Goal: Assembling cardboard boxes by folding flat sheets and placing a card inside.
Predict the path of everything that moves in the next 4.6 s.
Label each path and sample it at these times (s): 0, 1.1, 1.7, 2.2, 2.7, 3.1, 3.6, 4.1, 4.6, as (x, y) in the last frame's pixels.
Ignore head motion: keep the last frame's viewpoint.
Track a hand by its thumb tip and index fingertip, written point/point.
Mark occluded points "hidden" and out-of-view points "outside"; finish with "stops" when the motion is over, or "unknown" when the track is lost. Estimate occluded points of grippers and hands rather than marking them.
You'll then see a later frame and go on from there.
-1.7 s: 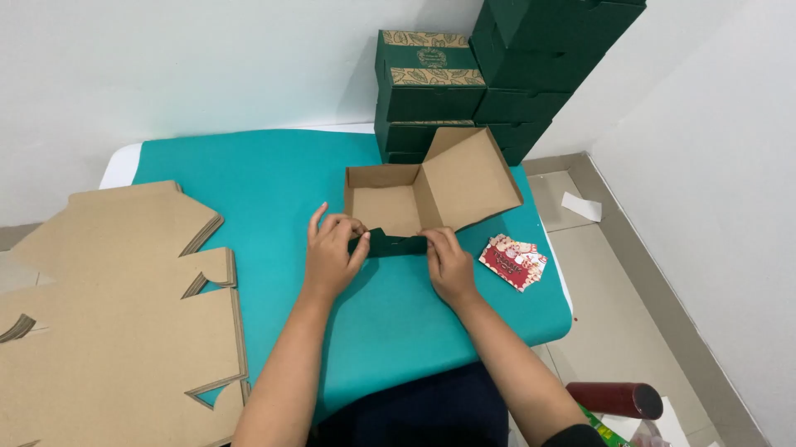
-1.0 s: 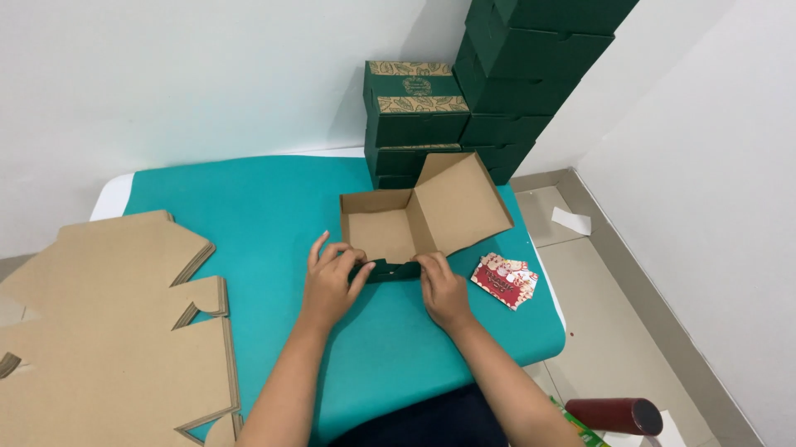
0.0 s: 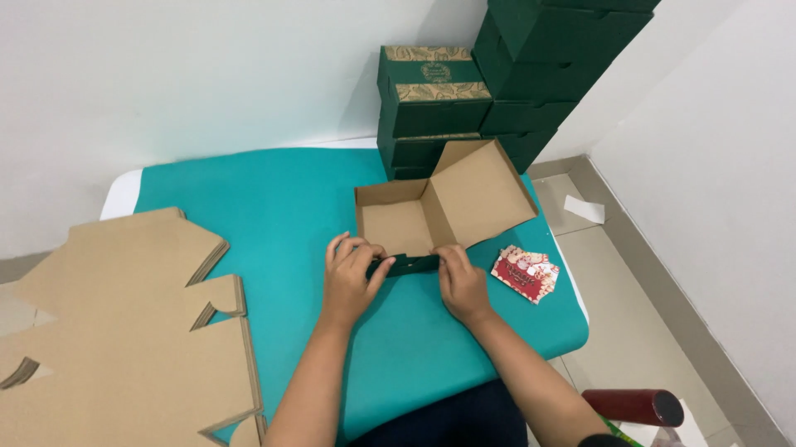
green cardboard gift box: (414, 226) (417, 228) (418, 232) (403, 262) (371, 250) (366, 243) (369, 249) (377, 248) (382, 252)
red patterned card: (519, 277) (519, 277) (519, 277) (519, 277) (514, 277) (520, 281) (400, 290) (373, 288) (380, 269)
left hand: (393, 258)/(383, 260) (405, 268)/(399, 268) (358, 241)/(357, 232) (363, 237)/(362, 230) (325, 233)/(321, 235) (326, 234)/(323, 237) (313, 239)/(327, 224) (321, 229)/(329, 220) (331, 230)/(336, 223)
right hand: (442, 258)/(432, 252) (443, 263)/(435, 257) (437, 262)/(437, 269) (442, 261)/(433, 276) (513, 298)/(519, 272) (520, 296)/(513, 284) (415, 299)/(396, 283) (401, 277)/(374, 266) (442, 212)/(436, 190)

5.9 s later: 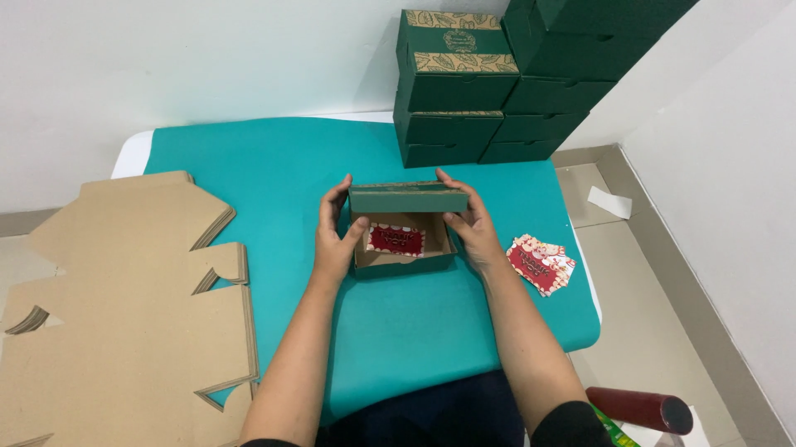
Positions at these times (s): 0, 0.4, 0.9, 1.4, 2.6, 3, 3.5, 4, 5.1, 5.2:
green cardboard gift box: (404, 226) (405, 228) (406, 228) (406, 229) (399, 221) (401, 221) (403, 217) (402, 216) (384, 208) (384, 208)
left hand: (370, 213)/(351, 182) (370, 213)/(352, 182) (365, 213)/(352, 184) (359, 217)/(352, 185) (340, 223)/(339, 183) (341, 225)/(348, 188) (356, 237)/(353, 184) (370, 240)/(359, 192) (323, 195)/(337, 177) (323, 195)/(339, 177)
right hand: (442, 211)/(445, 182) (440, 214)/(445, 188) (440, 218)/(444, 191) (442, 218)/(445, 192) (441, 222)/(435, 195) (445, 225)/(435, 196) (449, 223)/(437, 193) (469, 214)/(437, 186) (425, 231)/(441, 173) (429, 231)/(436, 176)

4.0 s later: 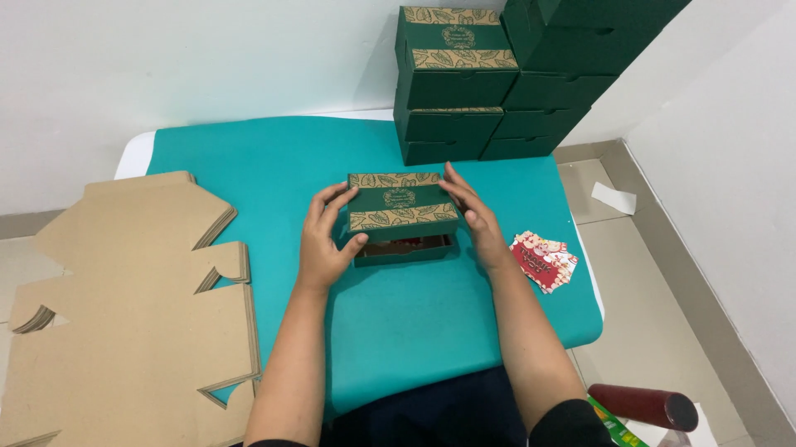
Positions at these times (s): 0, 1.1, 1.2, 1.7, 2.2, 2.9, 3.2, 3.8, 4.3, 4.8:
green cardboard gift box: (400, 214) (384, 206) (384, 206) (382, 206) (386, 208) (387, 208) (390, 206) (396, 205) stops
left hand: (368, 238)/(358, 190) (322, 193)/(336, 175) (322, 193)/(338, 175) (319, 194)/(336, 176) (324, 195)/(343, 180) (333, 201)/(348, 186) (337, 204)/(350, 181) (370, 228)/(363, 183) (389, 234)/(368, 201) (388, 238)/(369, 205)
right hand: (467, 211)/(435, 183) (425, 228)/(440, 170) (428, 228)/(436, 173) (438, 222)/(429, 204) (441, 207)/(435, 203) (426, 221)/(425, 191) (418, 245)/(429, 179) (425, 221)/(438, 168) (409, 242)/(407, 199) (418, 252)/(413, 218)

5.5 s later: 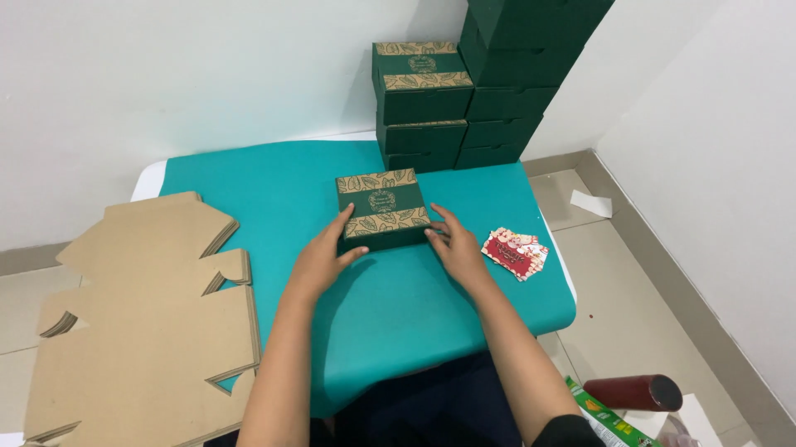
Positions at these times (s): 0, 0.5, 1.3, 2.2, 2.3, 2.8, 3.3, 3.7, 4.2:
green cardboard gift box: (382, 209) (423, 124) (440, 36) (429, 62) stops
flat die-cut cardboard sheet: (147, 317) (147, 317) (147, 317) (143, 338) (139, 338) (133, 338) (132, 342) (346, 291) (370, 268)
left hand: (368, 250)/(353, 208) (410, 189)/(367, 160) (418, 79)/(379, 46) outside/(81, 414) outside/(79, 414) outside/(54, 432) outside/(88, 412) (299, 377)/(306, 371) (386, 377)/(386, 352)
right hand: (429, 232)/(433, 204) (470, 185)/(489, 151) (461, 108)/(471, 80) (258, 429)/(229, 395) (257, 415)/(234, 394) (261, 387)/(259, 393) (245, 370)/(226, 364) (458, 345)/(444, 336) (453, 296)/(450, 284)

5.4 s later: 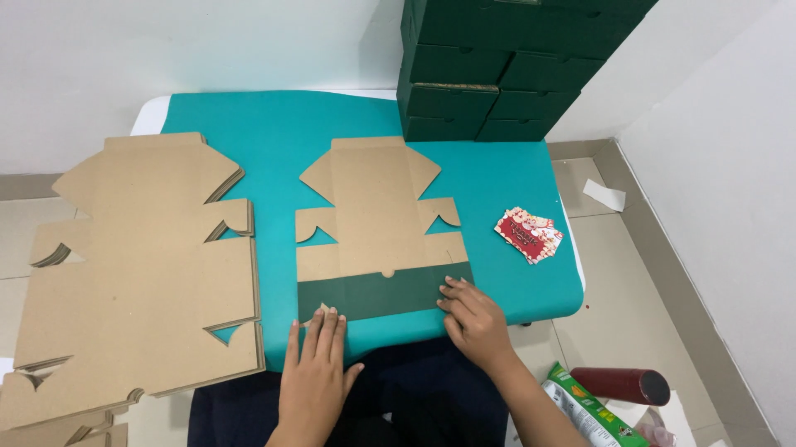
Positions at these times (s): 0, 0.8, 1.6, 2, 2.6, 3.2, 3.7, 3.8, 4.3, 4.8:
flat die-cut cardboard sheet: (379, 236) (387, 260) (391, 255) (391, 254) (393, 252) (403, 260) (397, 238) stops
left hand: (363, 368)/(342, 316) (386, 361)/(385, 325) (411, 346)/(383, 288) (401, 340)/(386, 288) (359, 307)/(312, 265) (365, 319)/(323, 273) (415, 321)/(391, 270) (417, 322)/(390, 271) (412, 326)/(391, 273) (381, 339)/(367, 288)
right hand: (447, 306)/(439, 304) (440, 270)/(431, 262) (421, 310)/(416, 299) (393, 318)/(387, 306) (432, 309)/(453, 261) (446, 301)/(466, 280) (430, 263)/(425, 243) (416, 281)/(405, 270) (408, 299)/(397, 287) (470, 271)/(460, 252)

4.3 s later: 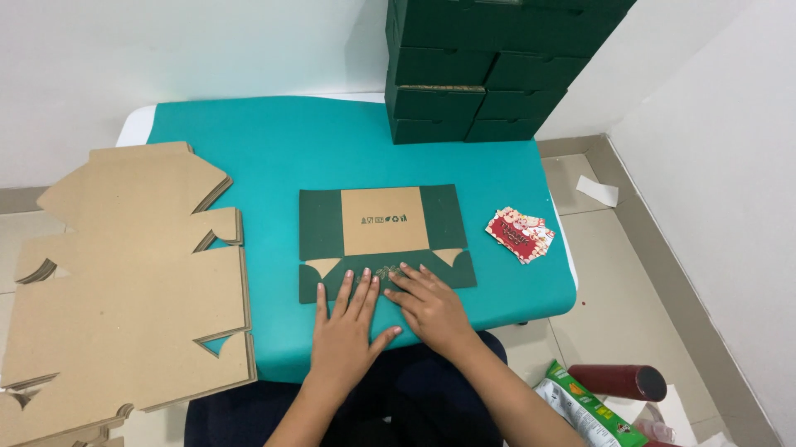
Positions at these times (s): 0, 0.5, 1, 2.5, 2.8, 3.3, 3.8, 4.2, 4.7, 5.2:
flat die-cut cardboard sheet: (384, 242) (384, 241) (381, 238) (366, 250) stops
left hand: (401, 330)/(378, 276) (370, 343)/(354, 292) (363, 341)/(352, 295) (301, 308)/(280, 282) (303, 314)/(277, 285) (310, 323)/(279, 287) (301, 314)/(291, 287) (278, 318)/(280, 286) (277, 319)/(274, 281) (302, 321)/(297, 286)
right hand: (396, 302)/(386, 291) (459, 272)/(448, 254) (442, 220)/(440, 214) (322, 304)/(311, 281) (306, 312)/(292, 283) (312, 318)/(292, 289) (306, 332)/(297, 286) (318, 339)/(290, 312) (318, 340)/(286, 296) (344, 275)/(339, 243)

